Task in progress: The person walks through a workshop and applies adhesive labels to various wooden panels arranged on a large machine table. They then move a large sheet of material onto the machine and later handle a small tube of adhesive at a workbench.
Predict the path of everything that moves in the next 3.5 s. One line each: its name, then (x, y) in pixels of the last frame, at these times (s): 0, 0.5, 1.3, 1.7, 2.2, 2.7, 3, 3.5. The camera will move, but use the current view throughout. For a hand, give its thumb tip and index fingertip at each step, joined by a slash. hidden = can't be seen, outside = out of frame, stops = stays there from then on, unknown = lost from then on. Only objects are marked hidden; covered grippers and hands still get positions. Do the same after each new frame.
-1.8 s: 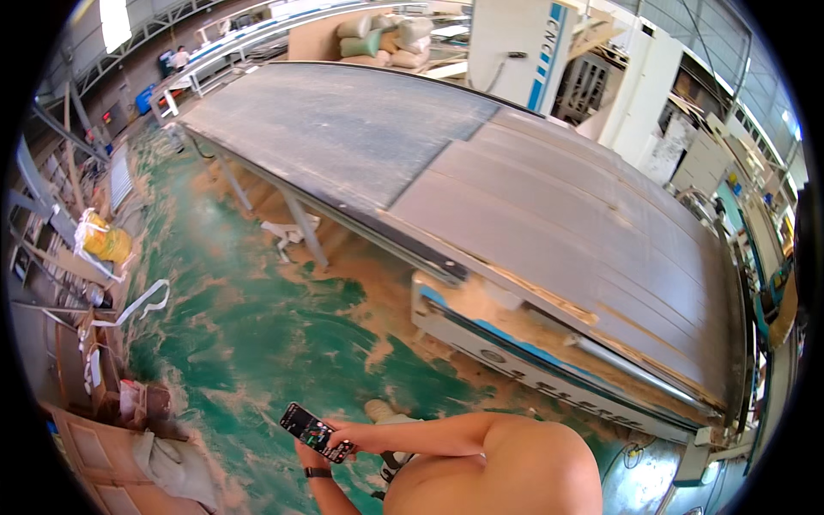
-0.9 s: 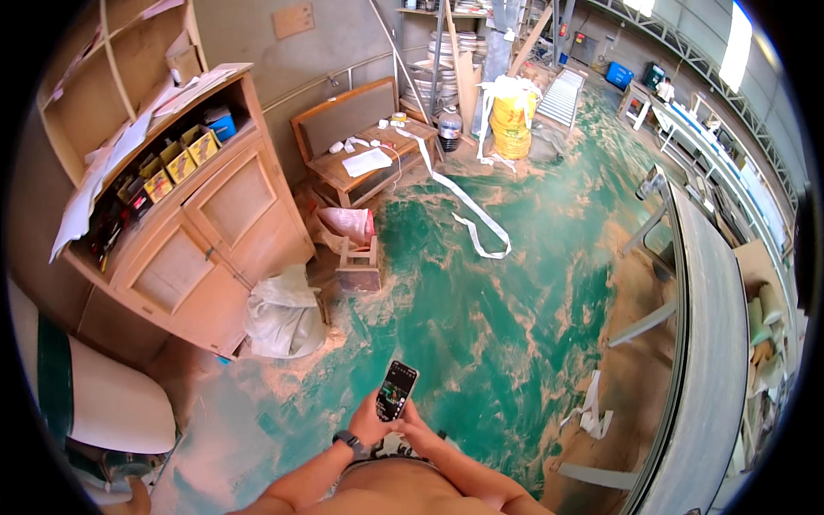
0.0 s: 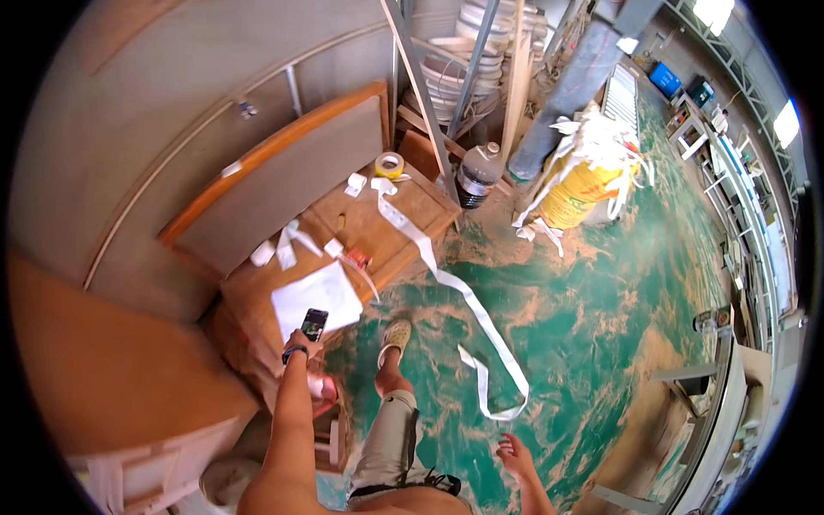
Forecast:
black smartphone: (313, 326) (315, 266) hidden hidden hidden hidden hidden hidden
roll of white labels: (355, 184) (355, 184) (453, 411) outside outside outside outside hidden
left hand: (323, 347)/(302, 334) (388, 195)/(373, 178) (456, 426)/(492, 436) outside outside unknown
right hand: (498, 452)/(503, 437) (487, 419)/(489, 415) (471, 425)/(513, 427) outside outside unknown

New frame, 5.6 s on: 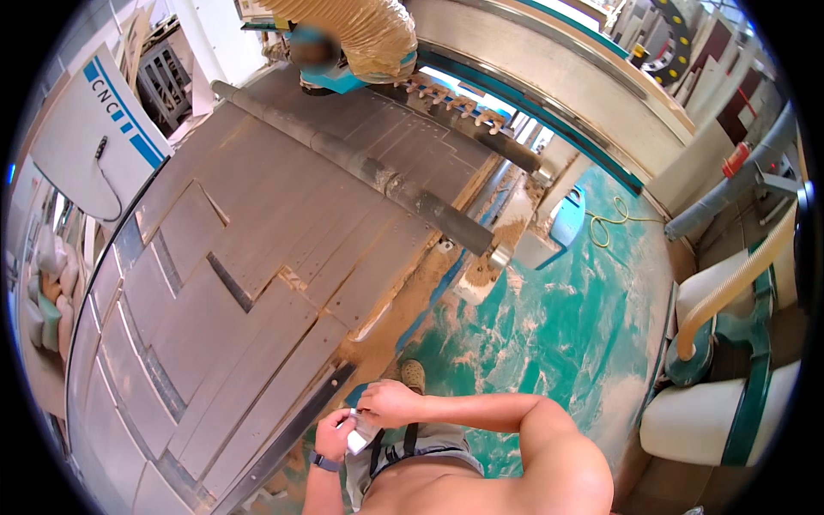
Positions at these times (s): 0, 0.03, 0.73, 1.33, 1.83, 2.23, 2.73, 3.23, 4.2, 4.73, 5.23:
roll of white labels: (359, 435) (361, 429) (379, 380) (370, 391) (366, 429) (345, 408) (319, 385) (338, 405) (344, 350) (331, 357) (314, 341)
white printed label: hidden hidden (439, 192) (418, 224) stops
white printed label: hidden hidden hidden hidden (348, 293) (378, 275) (326, 321) stops
white printed label: hidden hidden hidden hidden hidden hidden hidden hidden hidden (336, 219) (332, 240)
left hand: (355, 421)/(357, 414) (358, 417)/(359, 410) (363, 371)/(363, 365) (373, 395)/(370, 390) (360, 434)/(362, 428) (333, 410)/(326, 398) (321, 390)/(320, 386) (323, 399)/(325, 397) (345, 357)/(344, 356) (318, 352)/(319, 349) (296, 342)/(296, 342)
right hand: (365, 415)/(370, 412) (368, 411)/(372, 407) (445, 207)/(438, 198) (364, 372)/(349, 355) (354, 289)/(350, 291) (370, 302)/(370, 289) (313, 356)/(304, 346) (325, 256)/(322, 257) (335, 319)/(328, 310) (339, 216)/(336, 219) (328, 282)/(322, 274)

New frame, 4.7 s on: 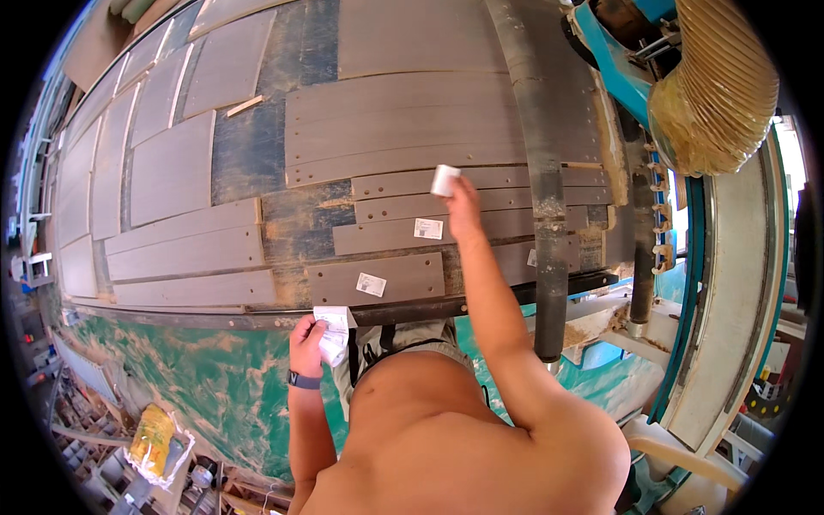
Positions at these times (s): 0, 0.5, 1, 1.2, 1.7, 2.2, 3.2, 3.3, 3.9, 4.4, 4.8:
roll of white labels: (332, 337) (326, 305) (341, 323) (335, 309) (336, 300) (338, 281) (205, 364) (197, 355) (194, 343) (178, 306) (174, 308)
white printed label: (444, 180) (421, 201) stops
white printed label: hidden hidden hidden (378, 182) (431, 176) stops
white printed label: hidden hidden hidden hidden hidden hidden hidden hidden hidden (211, 232) (208, 250)
left hand: (323, 324)/(326, 319) (306, 295)/(307, 291) (333, 309)/(335, 295) (327, 306)/(330, 300) (324, 292)/(327, 287) (333, 284)/(334, 275) (200, 366)/(199, 356) (192, 359)/(190, 348) (190, 333)/(190, 323) (174, 309)/(174, 297) (171, 306)/(174, 297)
right hand: (451, 178)/(445, 176) (382, 254)/(383, 237) (341, 292)/(341, 283) (384, 179)/(381, 179) (421, 195)/(423, 185) (343, 255)/(338, 239) (206, 290)/(201, 282) (213, 300)/(209, 290) (186, 321)/(182, 313) (217, 239)/(219, 228) (173, 288)/(172, 268)

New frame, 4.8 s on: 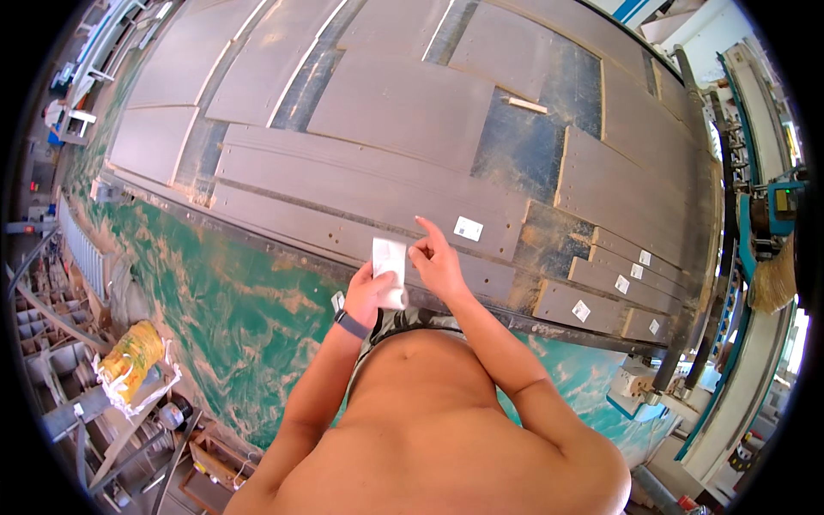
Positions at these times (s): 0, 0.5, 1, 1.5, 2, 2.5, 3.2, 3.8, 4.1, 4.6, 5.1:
roll of white labels: (390, 274) (373, 282) (364, 281) (394, 264) (445, 294) (444, 278) (463, 286) (509, 320) (544, 275) (584, 257) (587, 272)
white printed label: hidden hidden (511, 181) (484, 198) stops
white printed label: hidden hidden hidden hidden hidden hidden hidden hidden (631, 201) (643, 222) (643, 222)
left hand: (391, 272)/(393, 261) (368, 280)/(370, 266) (357, 280)/(362, 266) (387, 264)/(388, 247) (446, 270)/(452, 263) (438, 272)/(441, 267) (454, 283)/(456, 268) (506, 303)/(510, 288) (542, 271)/(542, 262) (583, 255)/(581, 245) (584, 264)/(584, 250)
right hand: (412, 252)/(417, 226) (380, 258)/(381, 244) (508, 180)/(507, 177) (435, 244)/(438, 226) (468, 262)/(465, 253) (623, 210)/(622, 209) (547, 236)/(552, 225) (530, 293)/(530, 282) (632, 202)/(628, 198) (609, 244)/(606, 231) (607, 221)/(600, 222)

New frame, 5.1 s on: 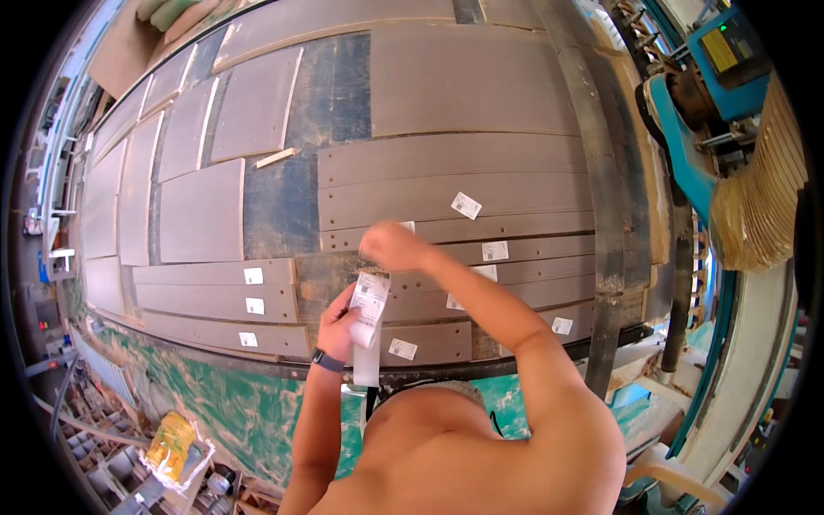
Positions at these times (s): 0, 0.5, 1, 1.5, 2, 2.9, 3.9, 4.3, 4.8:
roll of white labels: (368, 313) (364, 303) (358, 282) (356, 275) (366, 201) (371, 214) (285, 300) (270, 318) (261, 284)
white printed label: hidden hidden hidden hidden (416, 61) (502, 8) stops
left hand: (357, 307)/(358, 288) (348, 291)/(353, 284) (343, 275)/(344, 265) (352, 276)/(354, 271) (359, 208)/(358, 197) (371, 223)/(364, 212) (281, 297)/(283, 284) (264, 303)/(270, 290) (249, 274)/(249, 270)
right hand: (367, 247)/(369, 248) (364, 247)/(363, 248) (434, 158)/(444, 145) (359, 242)/(357, 226) (418, 63)/(413, 66) (499, 7)/(509, 6) (284, 276)/(280, 244) (260, 307)/(264, 296) (293, 93)/(299, 95)

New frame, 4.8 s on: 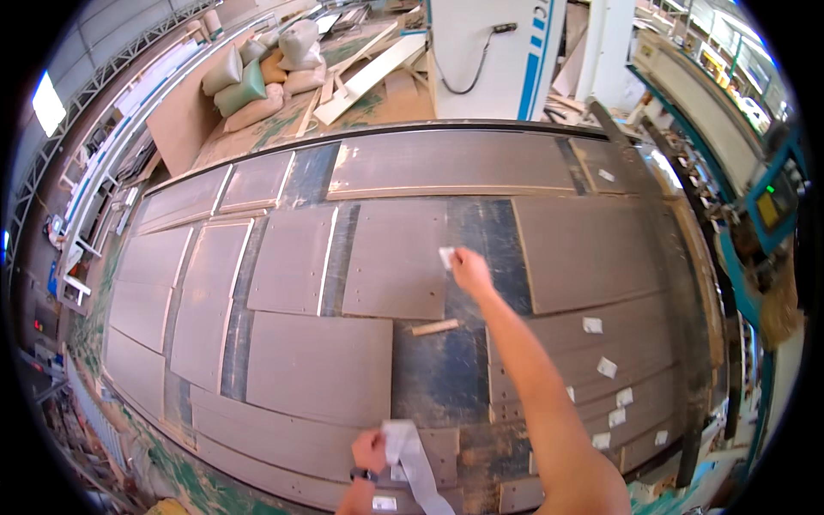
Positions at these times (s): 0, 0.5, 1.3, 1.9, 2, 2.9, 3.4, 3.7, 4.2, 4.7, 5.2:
roll of white labels: (398, 447) (404, 457) (447, 438) (392, 470) (393, 469) (313, 487) (154, 387) (195, 332) (207, 349) (215, 337) (186, 390)
white printed label: (448, 257) (463, 174) stops
white printed label: hidden hidden hidden (402, 270) (408, 259) (196, 498) (191, 469) (208, 313) (265, 186) (246, 194) (246, 194)
left hand: (382, 436)/(381, 432) (387, 448)/(386, 446) (442, 441)/(444, 434) (379, 470)/(377, 465) (381, 470)/(379, 465) (306, 481)/(306, 477) (146, 384)/(145, 379) (188, 327)/(191, 323) (204, 349)/(203, 347) (210, 335)/(211, 331) (184, 383)/(187, 371)
right hand: (455, 255)/(457, 258) (439, 193)/(452, 185) (461, 416)/(463, 392) (410, 269)/(406, 264) (414, 258)/(410, 252) (264, 458)/(258, 472) (261, 457)/(248, 453) (246, 312)/(253, 308) (280, 187)/(285, 187) (283, 276)/(290, 262) (184, 382)/(181, 360)

